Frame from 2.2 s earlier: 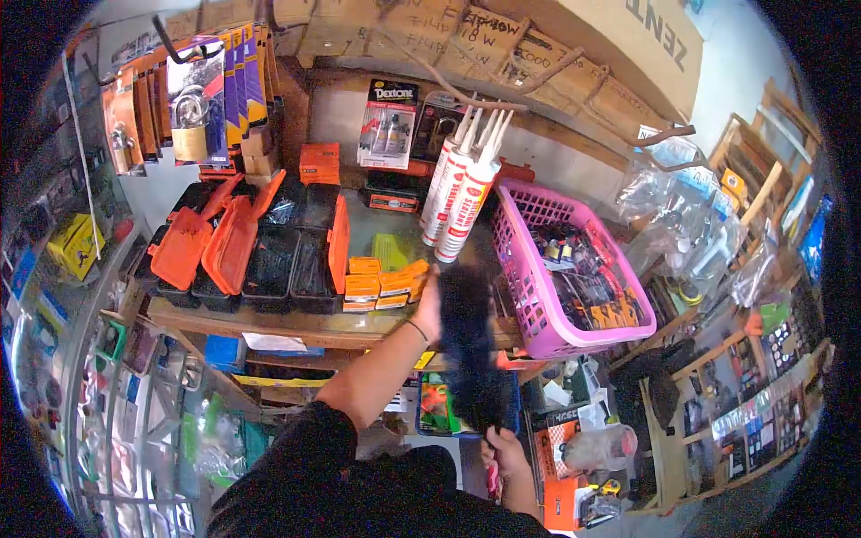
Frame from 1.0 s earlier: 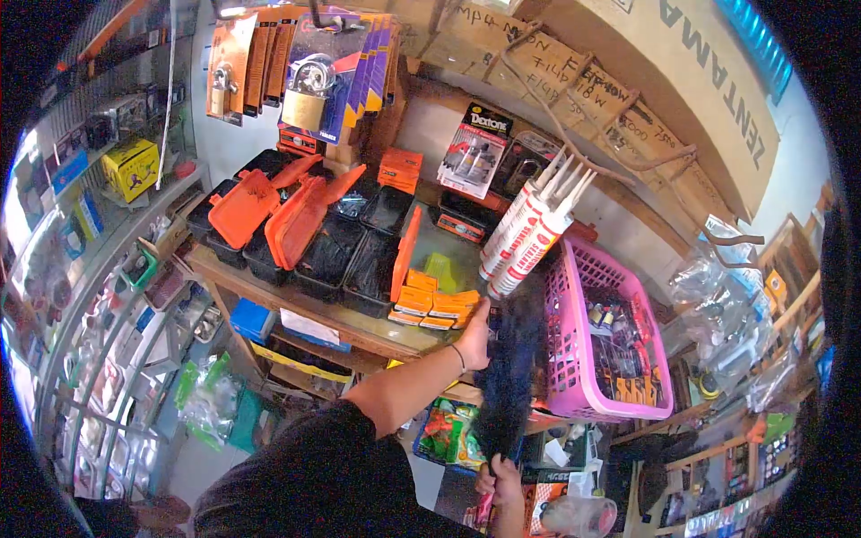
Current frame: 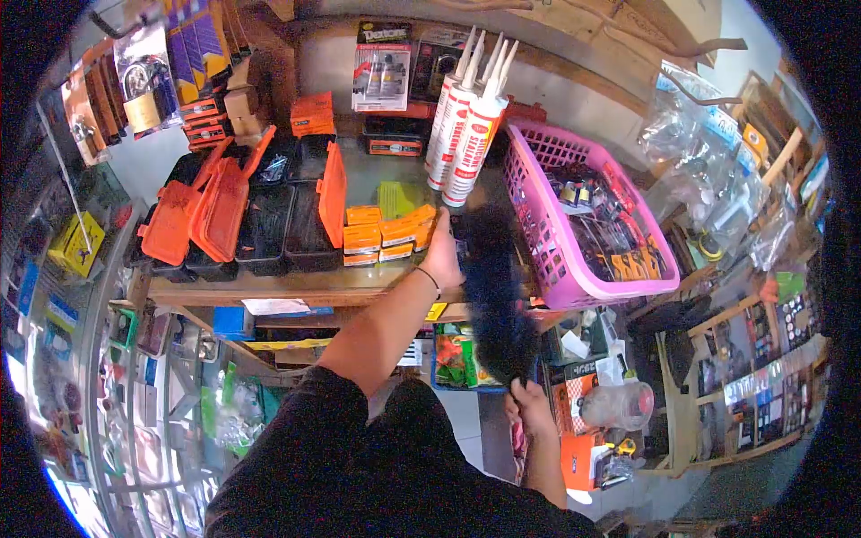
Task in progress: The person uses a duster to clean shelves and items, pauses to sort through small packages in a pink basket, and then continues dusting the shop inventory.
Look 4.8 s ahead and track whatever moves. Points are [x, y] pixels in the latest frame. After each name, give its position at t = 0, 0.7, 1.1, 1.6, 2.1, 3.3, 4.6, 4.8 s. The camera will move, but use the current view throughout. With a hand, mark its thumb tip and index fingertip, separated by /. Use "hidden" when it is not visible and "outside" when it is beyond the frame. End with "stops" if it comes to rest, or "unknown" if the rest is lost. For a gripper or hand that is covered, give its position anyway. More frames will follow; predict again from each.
dark feather duster with pink handle: [499, 307] [469, 320] [505, 315] [501, 316] [487, 309] [482, 315] [508, 303] [468, 307]
right hand: [514, 380]/[516, 399] [499, 396]/[504, 412] [505, 389]/[504, 407] [502, 394]/[502, 413] [505, 389]/[502, 409] [502, 393]/[503, 414] [510, 375]/[509, 398] [500, 382]/[498, 399]

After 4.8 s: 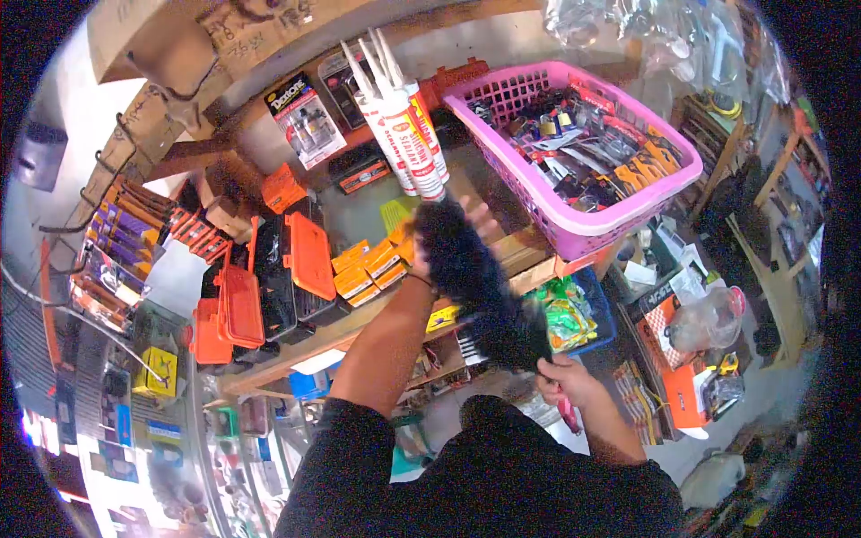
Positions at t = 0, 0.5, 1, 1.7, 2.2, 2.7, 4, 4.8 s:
dark feather duster with pink handle: [482, 296] [513, 271] [510, 281] [529, 266] [512, 284] [501, 296] [509, 287] [521, 280]
left hand: [419, 207]/[470, 197] [446, 169]/[491, 165] [447, 197]/[489, 195] [436, 179]/[495, 180] [439, 182]/[491, 183] [442, 179]/[501, 193] [447, 187]/[492, 186] [434, 177]/[482, 182]
right hand: [541, 359]/[547, 378] [557, 345]/[565, 373] [564, 352]/[570, 372] [561, 349]/[569, 373] [557, 363]/[561, 382] [551, 366]/[557, 385] [547, 360]/[553, 378] [551, 359]/[556, 381]

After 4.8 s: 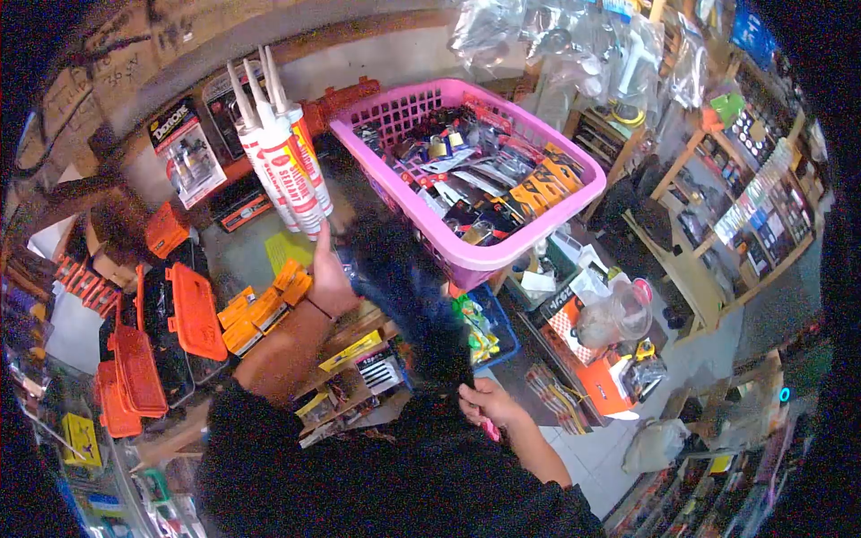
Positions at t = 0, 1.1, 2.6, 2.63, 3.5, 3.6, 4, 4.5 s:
dark feather duster with pink handle: [417, 312] [420, 301] [431, 299] [430, 297] [428, 318] [414, 323] [403, 325] [393, 321]
small white-backed card package: [352, 272] [351, 268] [354, 244] [353, 243] [356, 245] [360, 237] [354, 228] [345, 231]
left hand: [316, 216]/[368, 215] [315, 211]/[370, 206] [325, 220]/[360, 217] [324, 220]/[361, 216] [329, 215]/[389, 216] [334, 218]/[390, 220] [325, 211]/[364, 219] [323, 217]/[372, 214]
right hand: [461, 387]/[471, 407] [464, 375]/[472, 395] [466, 382]/[474, 407] [464, 384]/[473, 410] [456, 401]/[463, 421] [443, 415]/[449, 433] [451, 406]/[461, 427] [438, 401]/[449, 423]

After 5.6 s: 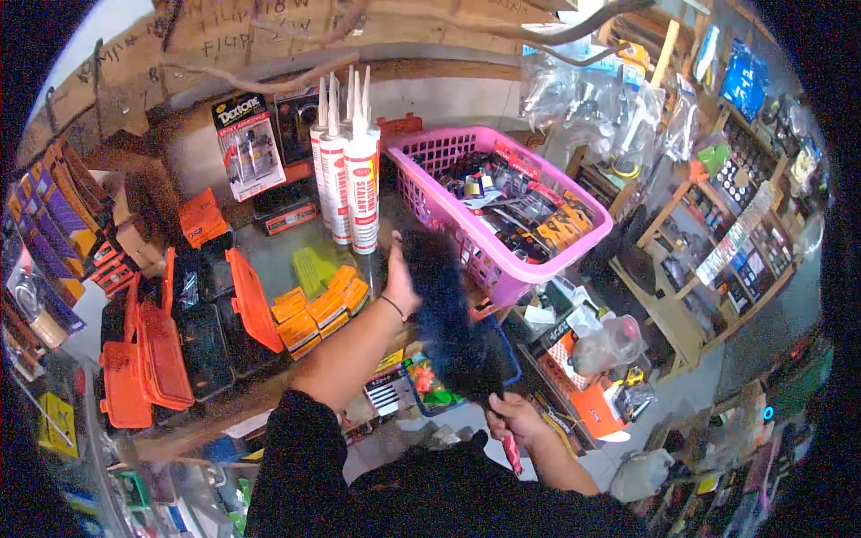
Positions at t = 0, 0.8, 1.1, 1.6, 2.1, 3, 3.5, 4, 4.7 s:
dark feather duster with pink handle: [451, 327] [455, 324] [457, 321] [444, 336] [438, 333] [469, 320] [466, 322] [455, 325] [450, 330]
small white-backed card package: hidden [406, 259] [410, 252] [422, 244] [423, 243] [415, 258] [415, 257] [409, 254] [417, 245]

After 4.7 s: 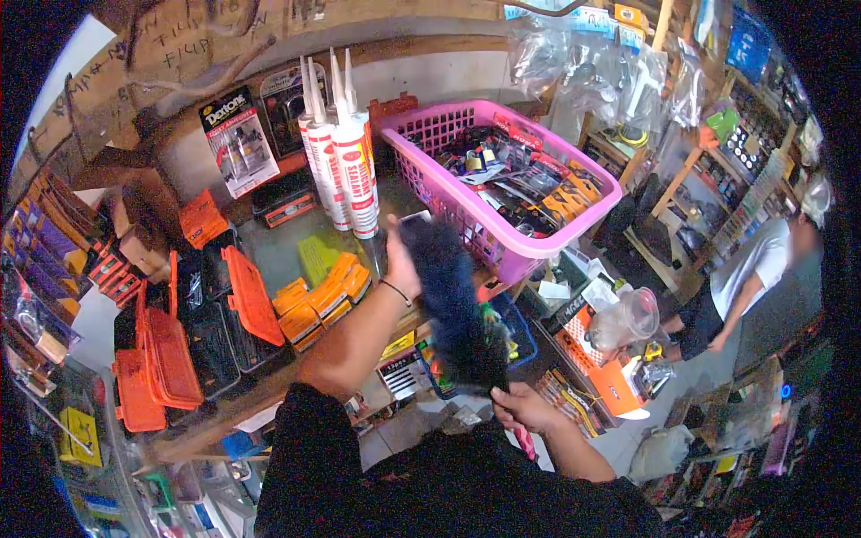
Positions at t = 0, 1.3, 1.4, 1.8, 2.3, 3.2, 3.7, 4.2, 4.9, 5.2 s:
dark feather duster with pink handle: [456, 312] [476, 304] [453, 318] [456, 309] [454, 300] [468, 300] [467, 293] [453, 301] [445, 307] [453, 301]
small white-backed card package: [416, 226] [417, 244] [427, 230] [425, 228] [427, 220] [423, 243] [419, 240] [427, 237] [439, 232] [427, 222]
left hand: [384, 214]/[436, 216] [395, 208]/[442, 209] [394, 216]/[447, 217] [401, 212]/[451, 218] [413, 212]/[447, 208] [392, 213]/[443, 207] [401, 209]/[445, 202] [399, 216]/[441, 211] [407, 216]/[447, 213] [391, 215]/[443, 213]
right hand: [493, 393]/[501, 409] [515, 372]/[525, 394] [510, 389]/[523, 406] [512, 377]/[525, 392] [506, 372]/[519, 387] [507, 371]/[519, 389] [509, 363]/[518, 381] [503, 370]/[514, 386] stops

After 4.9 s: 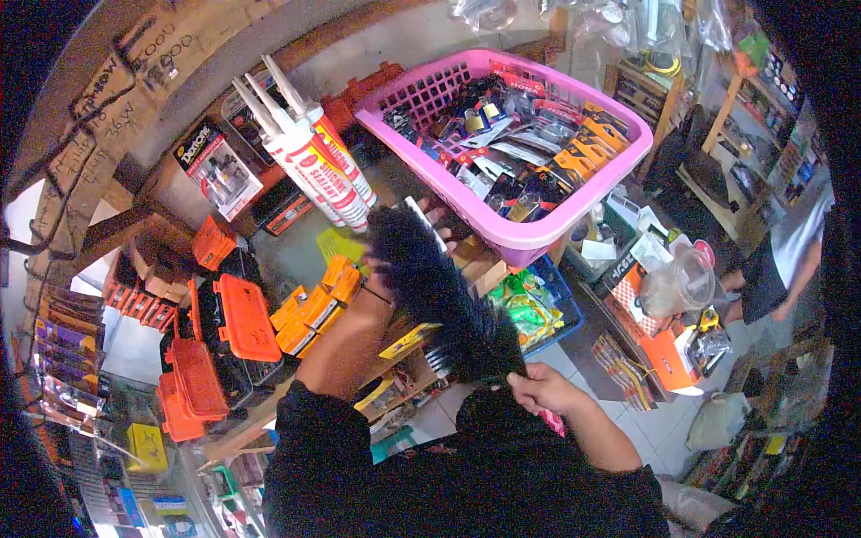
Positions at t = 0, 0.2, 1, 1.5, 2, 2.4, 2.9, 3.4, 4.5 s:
dark feather duster with pink handle: [447, 301] [456, 292] [470, 287] [469, 287] [445, 302] [472, 289] [465, 289] [451, 297] [448, 300]
small white-backed card package: [420, 222] [406, 212] [397, 238] [398, 241] [406, 216] [400, 245] [397, 243] hidden [415, 212]

